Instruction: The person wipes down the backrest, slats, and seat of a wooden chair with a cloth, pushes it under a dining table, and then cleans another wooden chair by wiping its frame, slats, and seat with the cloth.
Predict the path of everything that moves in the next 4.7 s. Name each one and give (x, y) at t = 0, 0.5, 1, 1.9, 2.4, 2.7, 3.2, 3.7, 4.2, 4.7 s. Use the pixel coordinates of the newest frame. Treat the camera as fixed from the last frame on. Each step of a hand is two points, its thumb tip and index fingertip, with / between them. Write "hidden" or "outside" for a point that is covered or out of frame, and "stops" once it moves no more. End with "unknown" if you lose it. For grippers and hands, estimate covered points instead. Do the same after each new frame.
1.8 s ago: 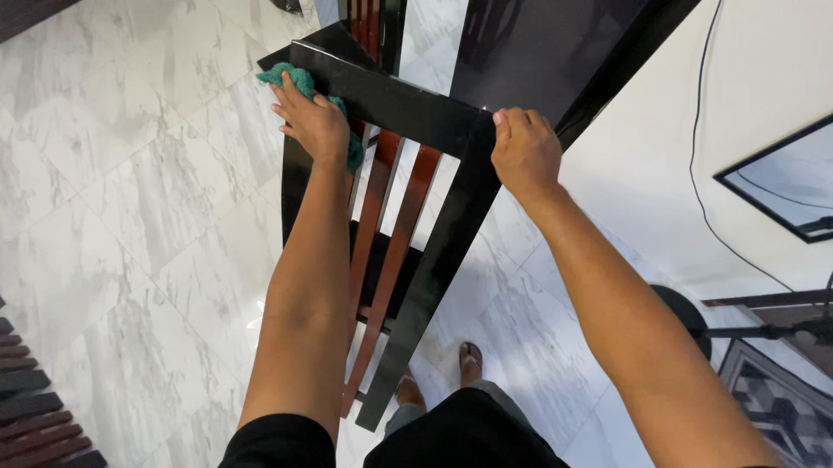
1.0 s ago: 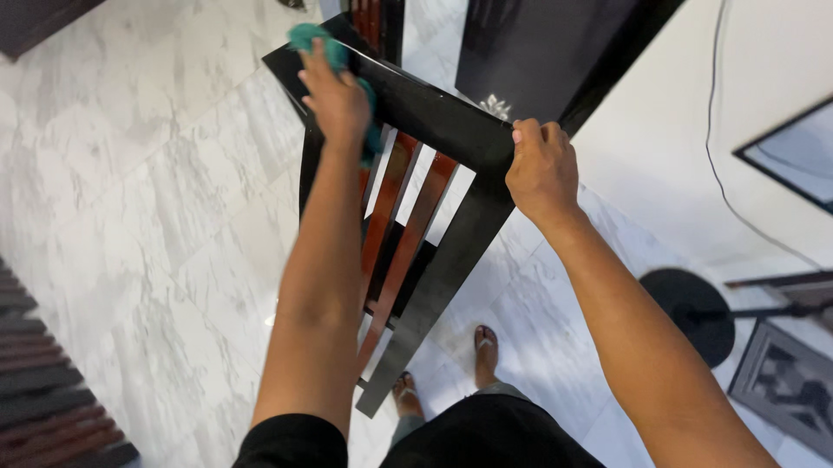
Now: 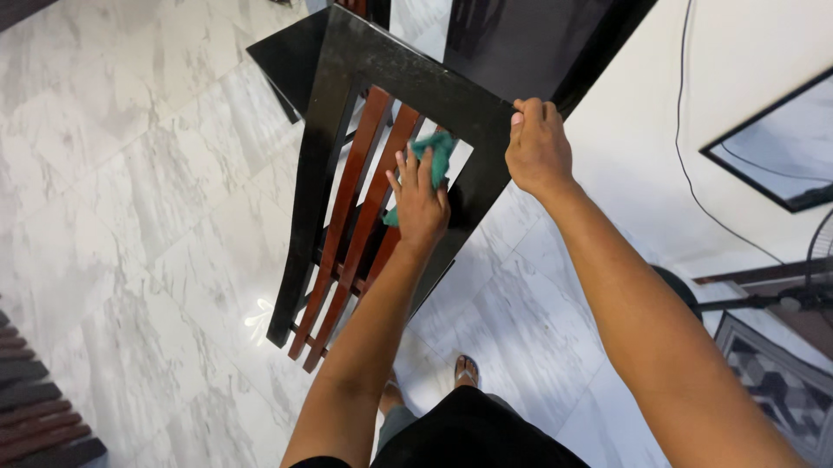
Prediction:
green cleaning cloth: (429, 161) (474, 195) (495, 248) (499, 283) (509, 290) (585, 269) (552, 273) (536, 282) (515, 285) (513, 283)
black wooden chair with red slats: (370, 216) (396, 227) (427, 240) (495, 255) (509, 260) (497, 255) (487, 259) (502, 275) (519, 284) (514, 288)
left hand: (442, 183)/(429, 148) (510, 251)/(477, 181) (489, 310)/(496, 241) (531, 292)/(525, 275) (525, 284)/(512, 281) (617, 274)/(609, 246) (594, 274)/(587, 257) (555, 279)/(548, 265) (553, 256)/(541, 255) (547, 264)/(533, 258)
right hand: (516, 115)/(519, 111) (563, 125)/(577, 122) (603, 224)/(629, 237) (689, 288)/(699, 306) (687, 274)/(699, 302) (661, 278)/(693, 250) (665, 318)/(702, 296) (697, 342)/(717, 353) (707, 339)/(717, 363) (708, 348)/(750, 320)

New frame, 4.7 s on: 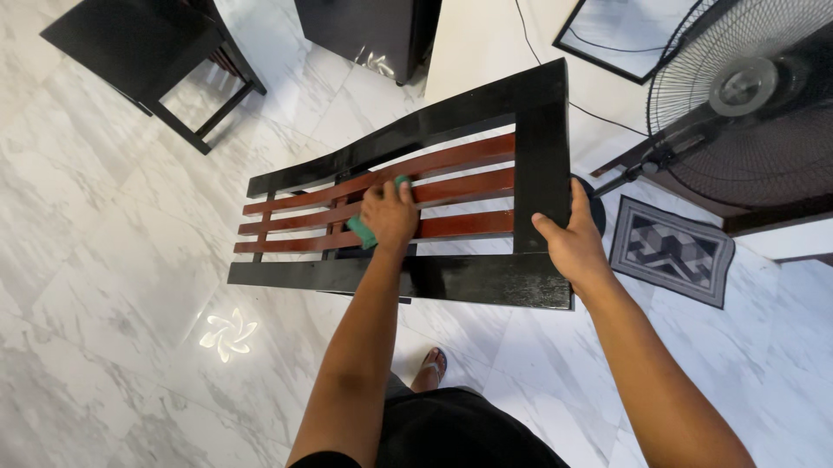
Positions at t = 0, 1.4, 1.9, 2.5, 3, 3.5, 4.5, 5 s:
green cleaning cloth: (377, 213) (370, 174) (446, 143) (392, 180) (395, 163) (514, 116) (460, 184) (427, 275)
black wooden chair with red slats: (357, 213) (369, 204) (366, 197) (370, 208) (393, 197) (379, 198) (390, 218) (401, 243)
left hand: (405, 184)/(392, 183) (405, 160)/(398, 149) (486, 150)/(489, 130) (414, 164)/(405, 154) (415, 152)/(412, 135) (555, 130)/(558, 104) (475, 210)/(487, 193) (458, 294)/(459, 277)
right hand: (537, 218)/(573, 182) (558, 187)/(554, 197) (552, 182)/(553, 179) (564, 172)/(573, 207) (558, 181)/(593, 163) (555, 189)/(594, 180) (556, 234)/(588, 211) (576, 285)/(603, 256)

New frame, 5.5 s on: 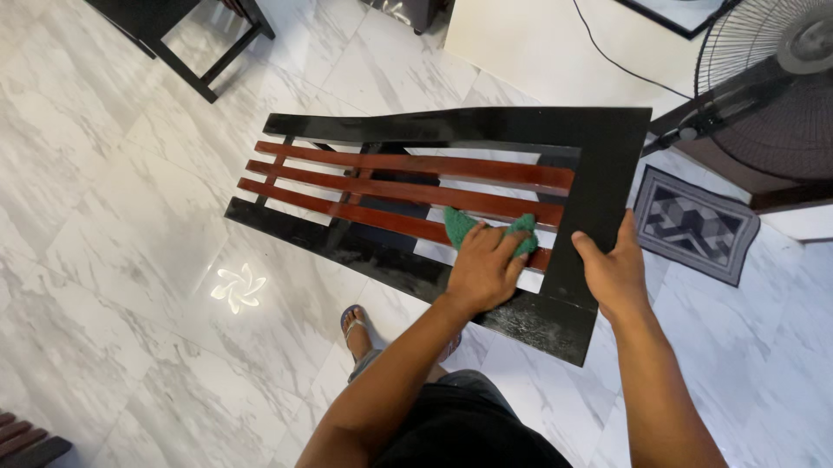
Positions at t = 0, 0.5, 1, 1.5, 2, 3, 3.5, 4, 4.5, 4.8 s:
green cleaning cloth: (484, 230) (373, 203) (327, 232) (365, 228) (381, 207) (330, 196) (323, 209) (341, 201) (380, 190) (402, 182)
black wooden chair with red slats: (396, 190) (344, 170) (313, 170) (335, 190) (361, 181) (358, 171) (363, 176) (367, 181) (391, 194) (400, 195)
left hand: (518, 254)/(518, 234) (388, 224)/(385, 210) (368, 253)/(362, 232) (391, 243)/(391, 227) (398, 231)/(409, 197) (343, 192)/(339, 168) (334, 215)/(320, 195) (363, 222)/(352, 196) (384, 211)/(375, 186) (401, 190)/(385, 166)
right hand: (577, 234)/(617, 203) (524, 195)/(567, 166) (497, 172)/(556, 130) (524, 197)/(552, 163) (536, 210)/(552, 189) (428, 199)/(451, 176) (454, 212)/(481, 185) (452, 218)/(477, 191) (460, 225)/(484, 205) (469, 231)/(492, 213)

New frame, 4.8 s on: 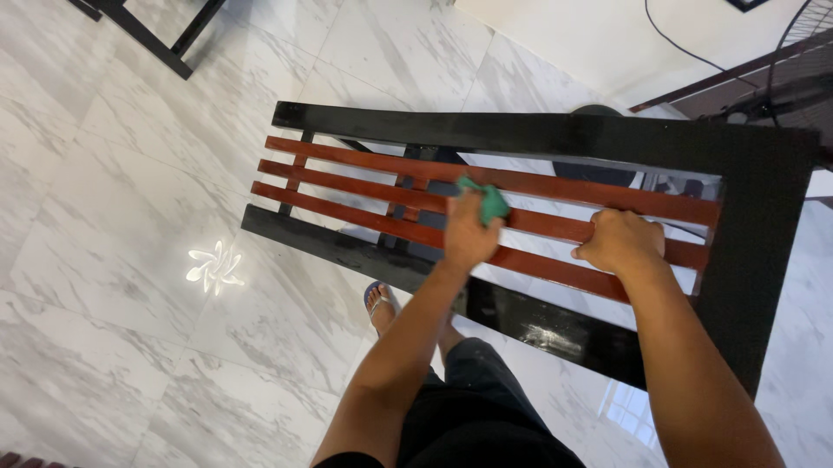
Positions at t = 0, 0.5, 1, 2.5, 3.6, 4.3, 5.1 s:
green cleaning cloth: (487, 200) (452, 169) (459, 157) (524, 188) (444, 163) (491, 220) (436, 244)
black wooden chair with red slats: (484, 214) (492, 221) (473, 216) (467, 218) (481, 235) (488, 238) (476, 211)
left hand: (484, 209)/(466, 183) (470, 172)/(443, 161) (454, 170)/(445, 164) (524, 214)/(500, 177) (445, 179)/(425, 155) (474, 246)/(484, 222) (433, 268)/(433, 247)
right hand: (575, 259)/(595, 236) (574, 259)/(590, 244) (566, 264)/(581, 252) (554, 266)/(573, 251) (581, 289)/(594, 282) (585, 289)/(597, 279) (576, 248)/(590, 224)

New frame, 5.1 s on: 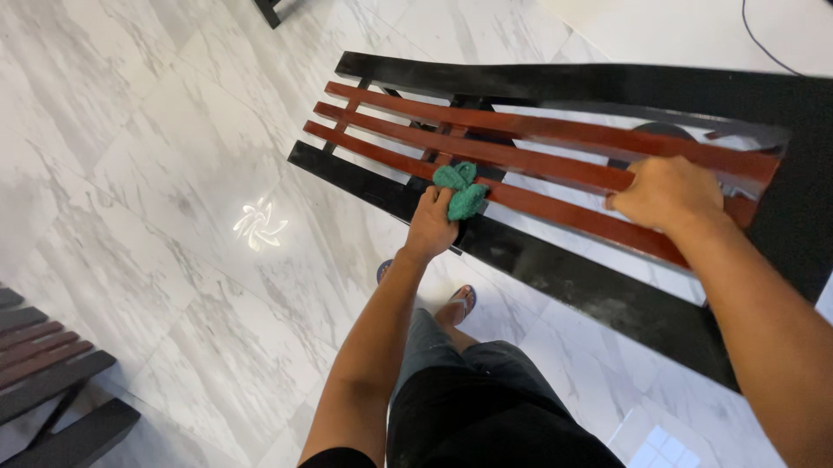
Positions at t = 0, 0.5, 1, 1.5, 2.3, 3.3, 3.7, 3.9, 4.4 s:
green cleaning cloth: (461, 190) (455, 154) (486, 141) (436, 142) (405, 171) (451, 189) (409, 174) (381, 169) (430, 139)
black wooden chair with red slats: (508, 156) (487, 105) (486, 104) (480, 107) (470, 112) (492, 114) (483, 119) (487, 120) (505, 126)
left hand: (453, 214)/(457, 191) (452, 176)/(448, 143) (487, 168)/(491, 134) (440, 158)/(443, 134) (424, 181)/(402, 169) (456, 218)/(436, 197) (414, 187)/(410, 171) (394, 193)/(388, 171) (438, 167)/(432, 144)
right hand: (605, 207)/(625, 188) (608, 111)/(620, 80) (574, 125)/(606, 82) (505, 167)/(522, 143) (493, 171)/(509, 149) (519, 172)/(525, 158) (512, 174)/(521, 155) (518, 176)/(528, 160) (524, 182)/(536, 164)

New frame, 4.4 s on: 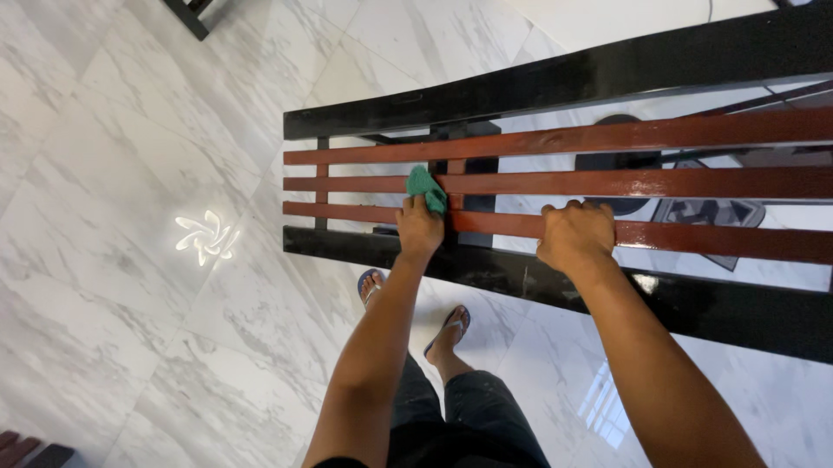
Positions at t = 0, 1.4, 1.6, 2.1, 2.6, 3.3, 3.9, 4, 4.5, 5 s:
green cleaning cloth: (426, 189) (460, 159) (448, 161) (437, 133) (462, 187) (451, 254) (424, 317) (418, 313) (468, 309) (432, 302)
black wooden chair with red slats: (515, 185) (523, 189) (518, 187) (520, 193) (523, 192) (543, 229) (513, 296) (508, 295) (494, 302) (459, 313)
left hand: (438, 218)/(429, 194) (462, 180)/(455, 169) (452, 184)/(441, 158) (440, 160)/(438, 139) (460, 228)/(462, 203) (451, 309)/(450, 257) (432, 369)/(426, 325) (421, 365)/(420, 319) (467, 319)/(473, 285) (434, 319)/(435, 287)
right hand: (544, 245)/(553, 224) (549, 248)/(553, 230) (548, 248)/(552, 230) (558, 250)/(561, 233) (570, 248)/(568, 234) (597, 285)/(585, 264) (567, 347)/(551, 326) (562, 346)/(545, 327) (522, 351)/(517, 339) (448, 301)/(458, 270)

